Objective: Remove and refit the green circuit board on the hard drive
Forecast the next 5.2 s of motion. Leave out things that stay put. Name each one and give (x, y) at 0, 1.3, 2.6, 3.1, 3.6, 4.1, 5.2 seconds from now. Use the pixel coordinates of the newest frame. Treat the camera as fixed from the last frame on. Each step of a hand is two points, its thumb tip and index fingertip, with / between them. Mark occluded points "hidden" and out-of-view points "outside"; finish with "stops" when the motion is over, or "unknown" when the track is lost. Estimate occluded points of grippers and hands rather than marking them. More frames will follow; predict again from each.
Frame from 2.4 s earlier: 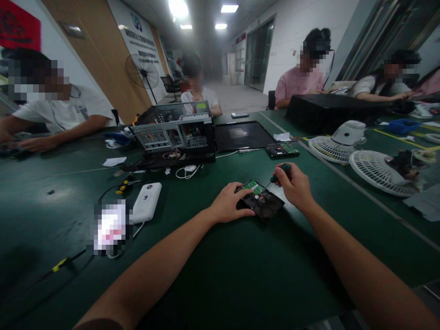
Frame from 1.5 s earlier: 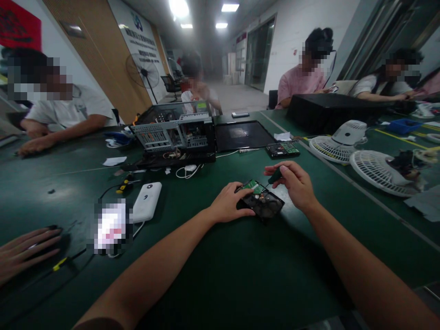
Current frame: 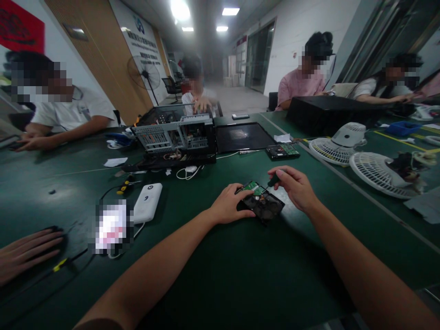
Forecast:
left hand: (254, 216)/(254, 191) (254, 216)/(254, 192) (254, 216)/(254, 191) (254, 216)/(254, 191) (255, 216)/(249, 181) stops

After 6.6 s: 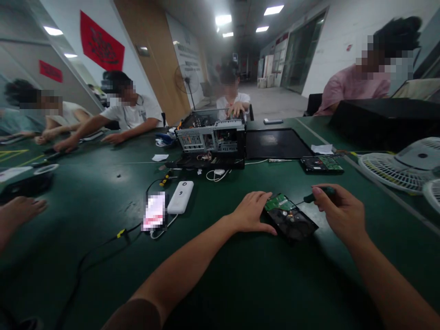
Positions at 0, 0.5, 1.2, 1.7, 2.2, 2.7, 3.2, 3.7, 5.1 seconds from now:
black hard drive: (291, 218) (289, 220) (289, 220) (289, 220) (285, 216) (288, 215) (296, 204) (316, 223) (351, 186)
green circuit board: (279, 204) (279, 206) (279, 206) (279, 206) (278, 205) (281, 204) (293, 194) (311, 203) (344, 174)
green-handled screwdriver: (310, 197) (326, 199) (251, 259) (260, 260) (260, 260) (260, 260) (260, 260) (260, 260) (239, 217)
smartphone with lit screen: (154, 211) (156, 211) (156, 204) (168, 200) (175, 200) (172, 203) (172, 207) stops
left hand: (277, 234)/(274, 193) (162, 199)/(153, 201) (166, 210)/(147, 203) (173, 208)/(151, 193) (182, 209)/(164, 191) (201, 195)/(183, 179) (281, 176)/(284, 183) (296, 179)/(311, 197) (271, 229)/(270, 211)
right hand: (314, 190)/(314, 188) (326, 188)/(326, 185) (248, 261)/(248, 248) (260, 238)/(265, 220) (278, 233)/(298, 210) (285, 227)/(300, 216) (291, 212)/(306, 206) (343, 221)/(310, 210) (351, 177)/(342, 181)

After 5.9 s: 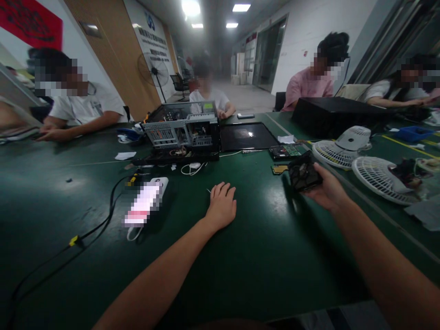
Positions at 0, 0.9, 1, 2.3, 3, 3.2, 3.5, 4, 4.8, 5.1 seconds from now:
black hard drive: (304, 173) (245, 208) (244, 208) (236, 201) (235, 200) (235, 200) (234, 202) (228, 201) stops
green circuit board: (280, 170) (280, 170) (280, 170) (280, 170) (273, 167) (276, 160) (296, 156) (251, 177) (217, 159) (220, 160)
green-handled screwdriver: (210, 192) (215, 192) (219, 189) (286, 164) (293, 162) (296, 161) (300, 159) (258, 178) (248, 163) (257, 164)
left hand: (236, 200)/(235, 187) (217, 193)/(222, 177) (222, 192)/(227, 177) (233, 221)/(231, 185) (231, 221)/(232, 184) (231, 222)/(232, 185) (226, 222)/(233, 184) (255, 195)/(250, 175) (219, 162)/(221, 167) (220, 164)/(222, 169)
right hand: (312, 167)/(301, 167) (259, 201)/(263, 213) (258, 203)/(258, 201) (286, 161)/(292, 160) (269, 166)/(283, 164) (273, 161)/(285, 160) (295, 146)/(292, 152) (255, 171)/(255, 168) (254, 171)/(248, 162) (249, 178)/(239, 169)

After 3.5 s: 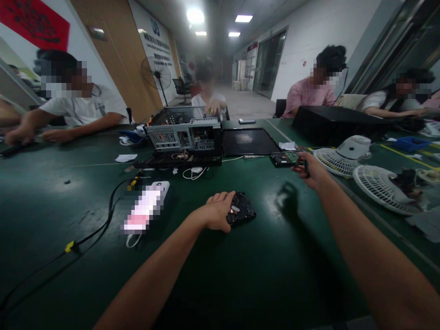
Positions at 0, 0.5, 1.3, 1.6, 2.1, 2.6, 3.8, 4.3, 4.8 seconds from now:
green circuit board: (300, 164) (258, 185) (224, 167) (226, 168) (230, 170) (231, 171) (252, 193) (249, 199) (247, 200)
green-handled screwdriver: (306, 169) (266, 189) (254, 171) (262, 172) (275, 174) (289, 176) (271, 199) stops
left hand: (230, 230)/(237, 190) (260, 203)/(254, 182) (224, 169)/(225, 174) (225, 170)/(226, 176) (228, 172)/(228, 178) (229, 173)/(229, 181) (244, 197)/(256, 181) (247, 191)/(245, 181) (247, 194)/(247, 187)
right hand: (299, 154)/(295, 159) (260, 179)/(259, 175) (256, 177)/(250, 167) (251, 184)/(241, 175) (279, 187)/(268, 179) (290, 180)/(289, 176) (255, 192)/(255, 189) (254, 197)/(252, 191) (252, 203)/(253, 197)

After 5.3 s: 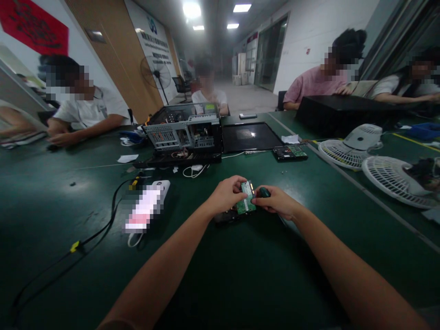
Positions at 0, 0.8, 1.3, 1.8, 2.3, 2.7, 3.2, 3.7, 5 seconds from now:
black hard drive: (232, 212) (232, 212) (232, 212) (232, 212) (235, 210) (240, 208) (241, 207) (242, 206) (249, 206)
green circuit board: (245, 198) (244, 199) (244, 202) (244, 202) (245, 204) (245, 205) (247, 204) (247, 204) (255, 205)
left hand: (247, 196)/(248, 182) (245, 202)/(248, 179) (244, 201)/(245, 184) (246, 203)/(244, 187) (247, 206)/(247, 194) (243, 224)/(250, 195) (243, 222)/(254, 199) (238, 225)/(251, 197) (247, 220)/(259, 202)
right hand: (252, 201)/(255, 196) (249, 204)/(252, 196) (249, 204)/(252, 197) (251, 200)/(251, 197) (259, 190)/(255, 187) (291, 181)/(290, 179) (288, 177)/(287, 174) (287, 180)/(289, 181) (261, 191)/(258, 188)

